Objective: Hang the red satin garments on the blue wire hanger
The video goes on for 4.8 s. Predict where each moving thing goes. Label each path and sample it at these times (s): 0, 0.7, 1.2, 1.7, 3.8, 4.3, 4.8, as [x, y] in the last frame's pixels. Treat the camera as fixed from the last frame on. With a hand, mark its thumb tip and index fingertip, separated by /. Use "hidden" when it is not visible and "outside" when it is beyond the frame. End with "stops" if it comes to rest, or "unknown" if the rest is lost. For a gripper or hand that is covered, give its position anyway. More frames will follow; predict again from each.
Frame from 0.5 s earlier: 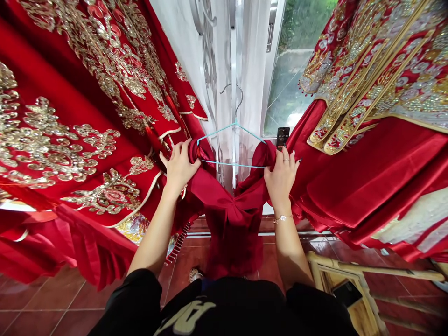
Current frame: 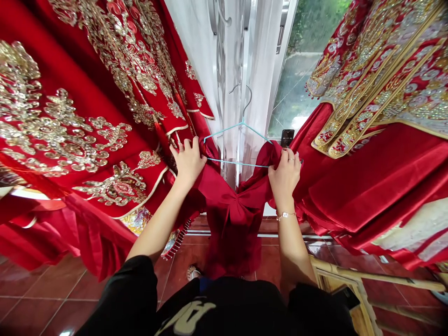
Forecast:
dark red satin dress: [234, 215] [233, 213] [233, 213] [232, 208] [244, 232] [245, 243] [246, 242]
left hand: [202, 154]/[196, 137] [201, 156]/[199, 136] [202, 153]/[200, 134] [197, 159]/[195, 139] [202, 213]/[204, 201] [210, 226]/[214, 212] [213, 228]/[215, 216]
right hand: [276, 167]/[279, 151] [275, 166]/[279, 152] [276, 162]/[278, 151] [288, 157]/[284, 150] unknown

